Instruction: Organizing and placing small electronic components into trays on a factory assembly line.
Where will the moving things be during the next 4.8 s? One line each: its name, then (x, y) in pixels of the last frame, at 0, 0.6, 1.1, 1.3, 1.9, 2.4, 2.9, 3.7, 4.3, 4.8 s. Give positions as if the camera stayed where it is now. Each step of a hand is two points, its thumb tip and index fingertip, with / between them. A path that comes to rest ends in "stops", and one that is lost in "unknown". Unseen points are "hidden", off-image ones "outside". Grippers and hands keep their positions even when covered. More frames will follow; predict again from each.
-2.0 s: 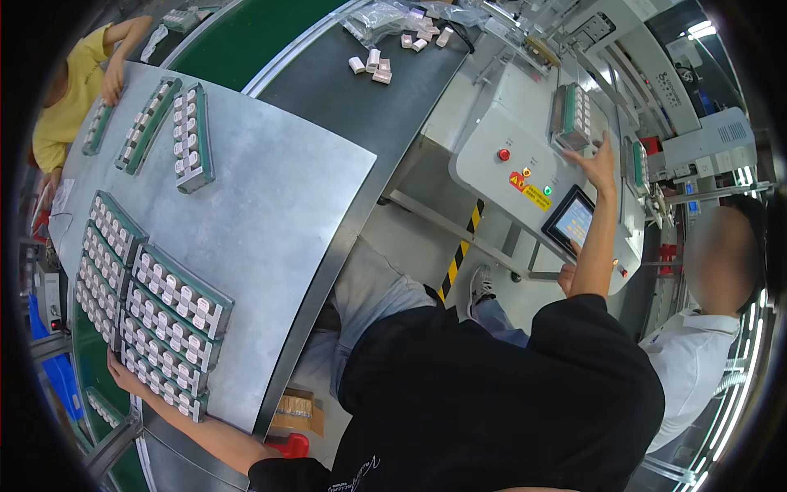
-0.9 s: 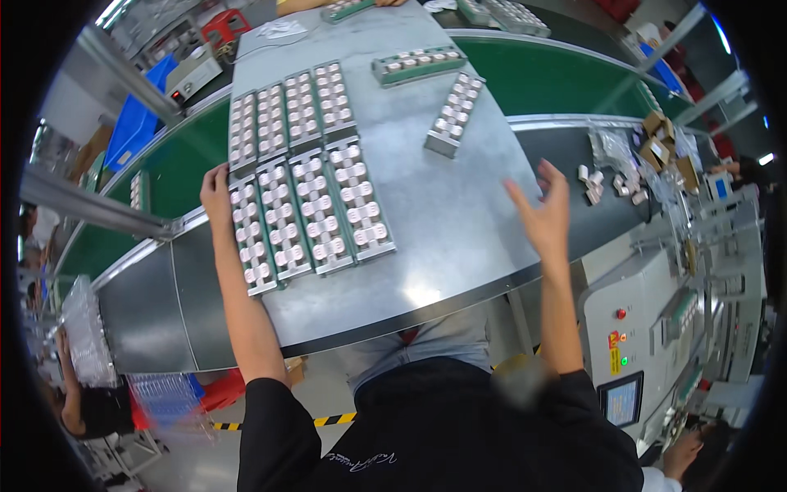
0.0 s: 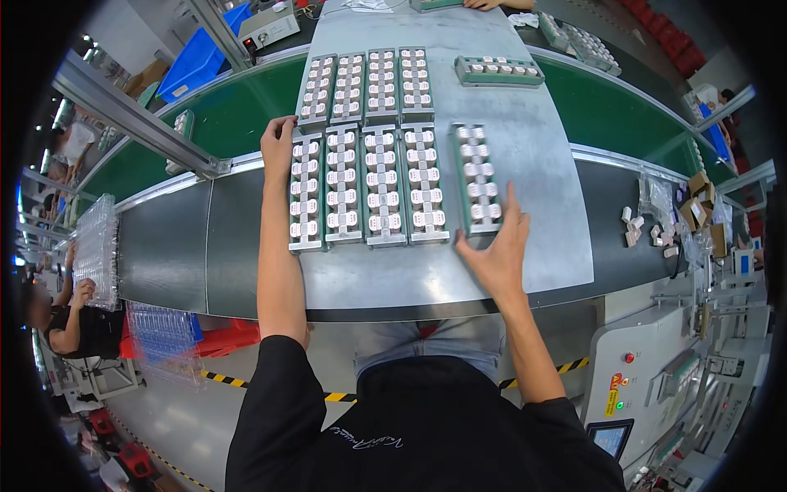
right hand: (466, 235)/(516, 187) (479, 256)/(497, 194) (496, 237)/(491, 221) (497, 229)/(493, 220) stops

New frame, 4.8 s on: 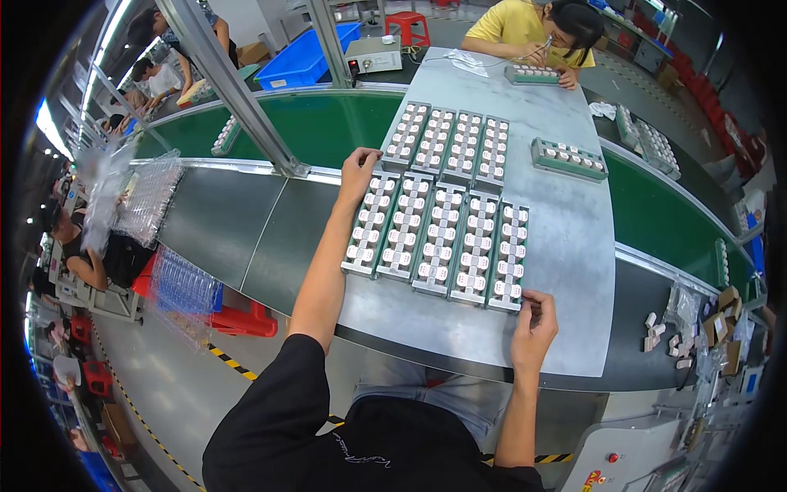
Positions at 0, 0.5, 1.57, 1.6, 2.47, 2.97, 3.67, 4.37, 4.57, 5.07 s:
left hand: (374, 154)/(379, 154) (372, 153)/(377, 153) (351, 144)/(357, 141) stops

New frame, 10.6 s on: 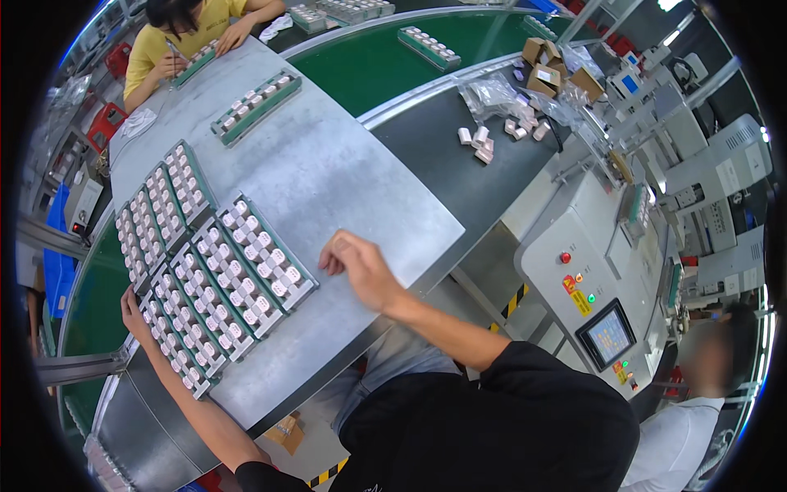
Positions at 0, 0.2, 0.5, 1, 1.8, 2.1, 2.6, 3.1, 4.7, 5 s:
green tray of white components: (429, 47) (429, 47) (429, 47) (412, 47) (408, 51) (353, 63) (283, 136) (269, 129) (275, 124) (275, 124)
right hand: (341, 239)/(332, 257) (383, 154)/(379, 163) (426, 74)/(442, 63) (420, 63)/(444, 46) (410, 52)/(435, 60) (379, 71)/(389, 74) (322, 138)/(309, 108) (295, 138)/(303, 75) (301, 122)/(317, 115) (279, 148)/(288, 150)

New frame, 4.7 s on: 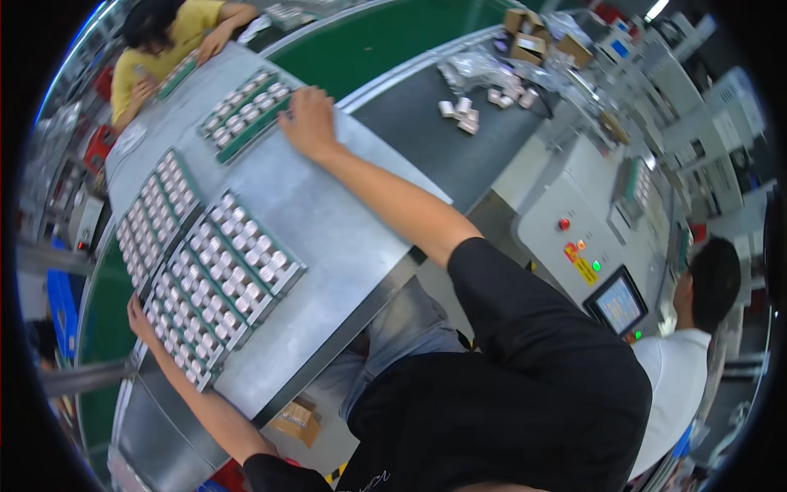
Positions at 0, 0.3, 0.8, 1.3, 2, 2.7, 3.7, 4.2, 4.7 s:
green tray of white components: (178, 76) (178, 76) (178, 76) (178, 76) (178, 76) (178, 76) (301, 164) (298, 193) (283, 210)
right hand: (283, 115)/(297, 106) (264, 143)/(274, 144) (260, 142)/(276, 144) unknown

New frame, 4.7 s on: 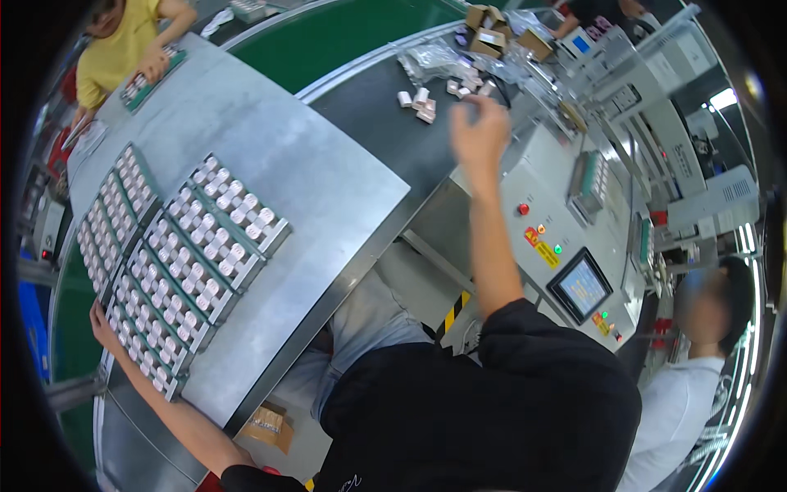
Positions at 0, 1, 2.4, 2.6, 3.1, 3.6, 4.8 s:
green tray of white components: (589, 184) (591, 177) (136, 353) (84, 352) (82, 286) (82, 315) (79, 325)
green tray of white components: (240, 204) (240, 204) (240, 204) (227, 203) (254, 176) (248, 174) (602, 188)
left hand: (97, 304)/(97, 298) (97, 311)/(97, 304) (137, 342)/(128, 318) (82, 329)/(78, 321) (87, 276)/(73, 302) (77, 288)/(64, 303) (91, 306)/(92, 297)
right hand: (458, 110)/(468, 104) (582, 172)/(604, 184) (228, 278)/(222, 215) (243, 245)/(251, 199) (276, 194)/(281, 163) (266, 198)/(270, 153) (593, 188)/(606, 206)

